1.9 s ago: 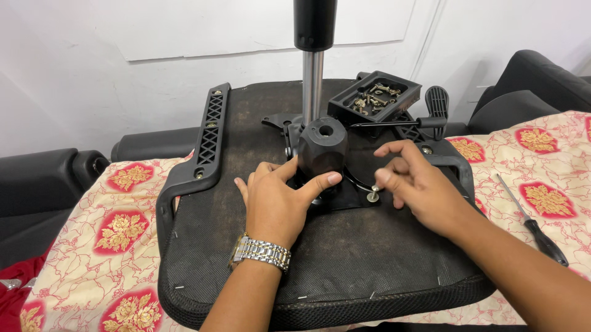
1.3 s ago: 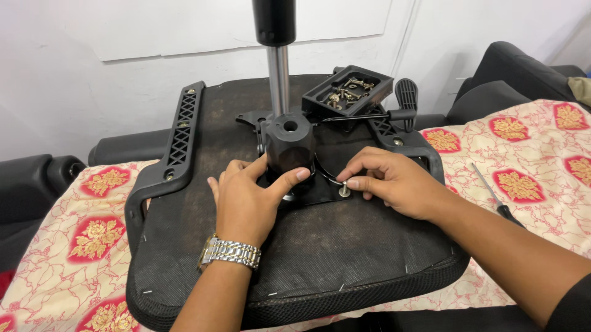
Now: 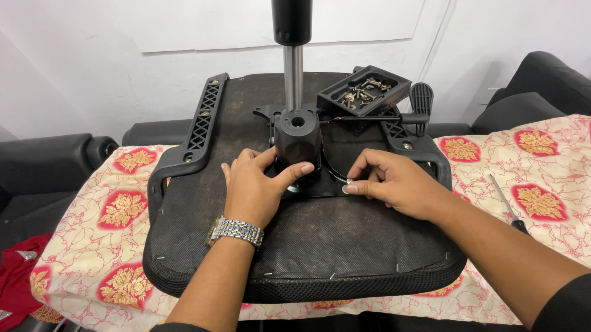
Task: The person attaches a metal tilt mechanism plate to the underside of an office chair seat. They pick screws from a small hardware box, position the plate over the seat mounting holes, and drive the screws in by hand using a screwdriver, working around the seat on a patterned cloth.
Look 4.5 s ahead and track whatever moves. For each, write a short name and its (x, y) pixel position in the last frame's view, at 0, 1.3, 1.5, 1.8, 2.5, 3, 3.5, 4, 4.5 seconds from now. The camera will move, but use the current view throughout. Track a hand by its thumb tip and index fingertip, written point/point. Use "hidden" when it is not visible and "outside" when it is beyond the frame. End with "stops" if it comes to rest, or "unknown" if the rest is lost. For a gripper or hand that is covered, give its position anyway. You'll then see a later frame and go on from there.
black hardware tray with screws: (364, 95) (364, 95) (364, 95) (356, 97) (365, 68) (469, 67) (476, 180) (473, 200) (473, 200)
black-handled screwdriver: hidden hidden hidden (474, 247) (474, 247) (474, 247) (474, 247) (474, 247) (511, 215)
left hand: (311, 168)/(287, 152) (312, 165)/(271, 146) (347, 187)/(325, 188) (360, 193)/(339, 175) (351, 184)/(338, 184) (350, 183)/(338, 185) (355, 182)/(339, 184) (353, 184)/(339, 183) (350, 187)/(338, 184)
right hand: (351, 188)/(353, 183) (340, 188)/(357, 186) (343, 166)/(347, 160) (385, 96)/(358, 90) (388, 83)/(377, 75) (501, 89)/(486, 76) (492, 202)/(479, 188) (462, 234)/(461, 227) (499, 222)/(500, 206)

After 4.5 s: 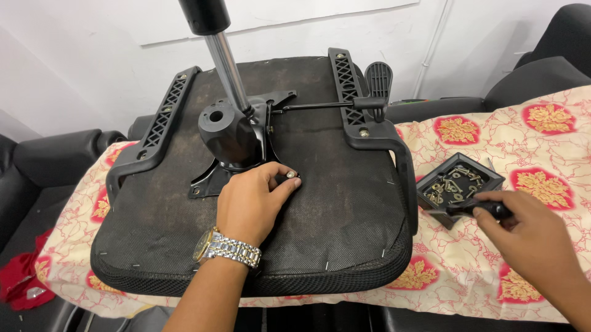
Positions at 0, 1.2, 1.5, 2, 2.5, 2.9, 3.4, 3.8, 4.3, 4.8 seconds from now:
black-handled screwdriver: (483, 209) (231, 116) (214, 113) (189, 102) (209, 101) (214, 103) (242, 97) (245, 99) (236, 97) (225, 95)
metal screw with washer: (291, 174) (287, 176) (285, 177) (283, 177) (284, 177) (283, 178) (279, 181) (275, 185) stops
left hand: (297, 182)/(290, 179) (295, 178)/(294, 176) (295, 179)/(294, 177) (293, 178)/(292, 178) (296, 180)/(293, 178) (296, 180)/(293, 179) (292, 182)/(291, 179) (286, 186)/(293, 184) (275, 185)/(278, 183) (249, 110)/(256, 105)
right hand: (476, 215)/(481, 197) (257, 54)/(282, 58) (241, 53)/(275, 56) (231, 65)/(215, 53) (231, 56)/(243, 55) (238, 53)/(242, 48) (271, 55)/(281, 45) (272, 59)/(280, 50) (266, 50)/(306, 61) (250, 32)/(263, 27)

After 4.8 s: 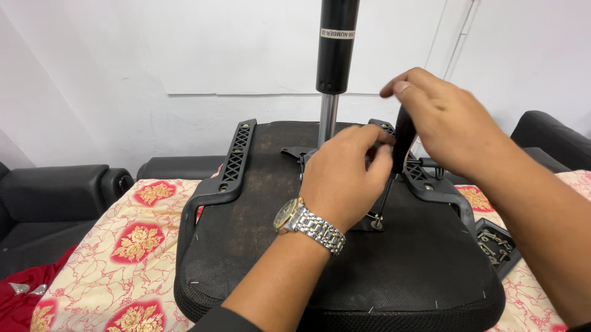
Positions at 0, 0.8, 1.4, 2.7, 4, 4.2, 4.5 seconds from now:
black-handled screwdriver: (403, 140) (389, 126) (390, 127) (395, 126) stops
left hand: (387, 153)/(385, 150) (414, 141)/(375, 124) (408, 134)/(374, 127) (406, 131)/(390, 126) (414, 150)/(391, 127) (412, 149)/(384, 135) (413, 147)/(383, 129)
right hand: (396, 98)/(389, 95) (389, 104)/(397, 88) (392, 101)/(390, 87) (396, 104)/(403, 85) (405, 99)/(407, 90) (404, 96)/(406, 90) (396, 105)/(400, 92)

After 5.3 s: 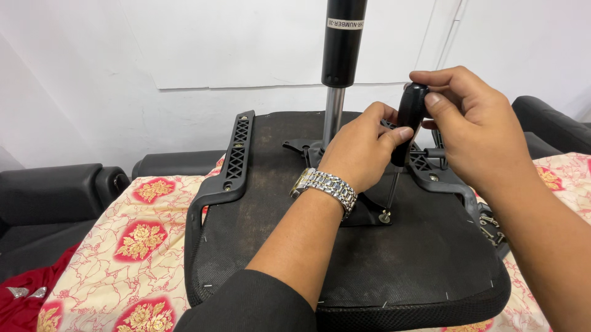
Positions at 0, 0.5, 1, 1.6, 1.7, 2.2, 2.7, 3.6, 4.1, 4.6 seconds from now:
black-handled screwdriver: (408, 122) (413, 120) (409, 122) (420, 123) (419, 122) (426, 122) (411, 119) (416, 124) (413, 132) (425, 134)
left hand: (417, 128)/(400, 121) (425, 138)/(396, 130) (428, 121)/(408, 118) (429, 134)/(402, 121) (426, 136)/(399, 127) (440, 138)/(402, 112) (428, 139)/(400, 135) (425, 145)/(400, 134) (426, 121)/(405, 110) (431, 151)/(411, 134)
right hand: (430, 95)/(415, 80) (429, 97)/(424, 81) (422, 95)/(426, 84) (425, 96)/(428, 88) (429, 91)/(419, 85) (423, 92)/(427, 83) (422, 91)/(421, 73) (424, 96)/(438, 83) (430, 105)/(414, 82) (455, 92)/(440, 94)

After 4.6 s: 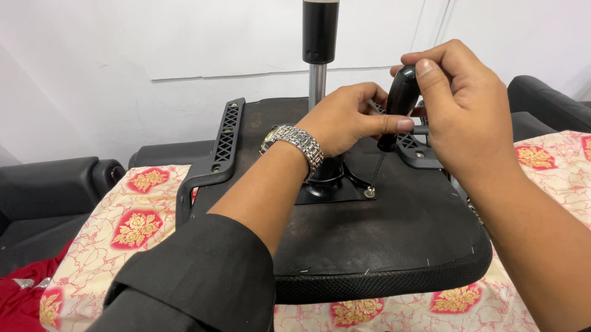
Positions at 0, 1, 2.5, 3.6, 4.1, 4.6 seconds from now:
black-handled screwdriver: (398, 108) (391, 103) (378, 154) hidden hidden hidden
black tilt mechanism with gas cylinder: (325, 172) (325, 172) (325, 172) (322, 151) (322, 154) (319, 155)
left hand: (405, 125)/(390, 111) (404, 111)/(386, 102) (363, 81)/(369, 81) (317, 210)/(285, 173) (313, 211)/(280, 185) (308, 212)/(281, 184)
right hand: (419, 64)/(408, 68) (393, 78)/(385, 55) (378, 172)/(374, 148) (341, 157)/(341, 152) (344, 175)/(347, 168) (343, 175)/(340, 167)

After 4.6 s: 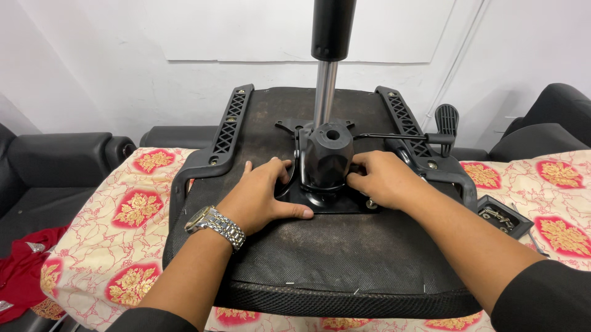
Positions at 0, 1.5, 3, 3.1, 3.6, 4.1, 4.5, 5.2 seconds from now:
left hand: (309, 218)/(283, 185) (276, 220)/(287, 185) (279, 212)/(286, 183) (278, 213)/(286, 185) (277, 206)/(284, 182) (279, 215)/(284, 186) stops
right hand: (352, 180)/(349, 170) (356, 176)/(354, 169) (352, 176)/(346, 162) (352, 176)/(346, 165) (349, 174)/(349, 158) (351, 177)/(348, 162) stops

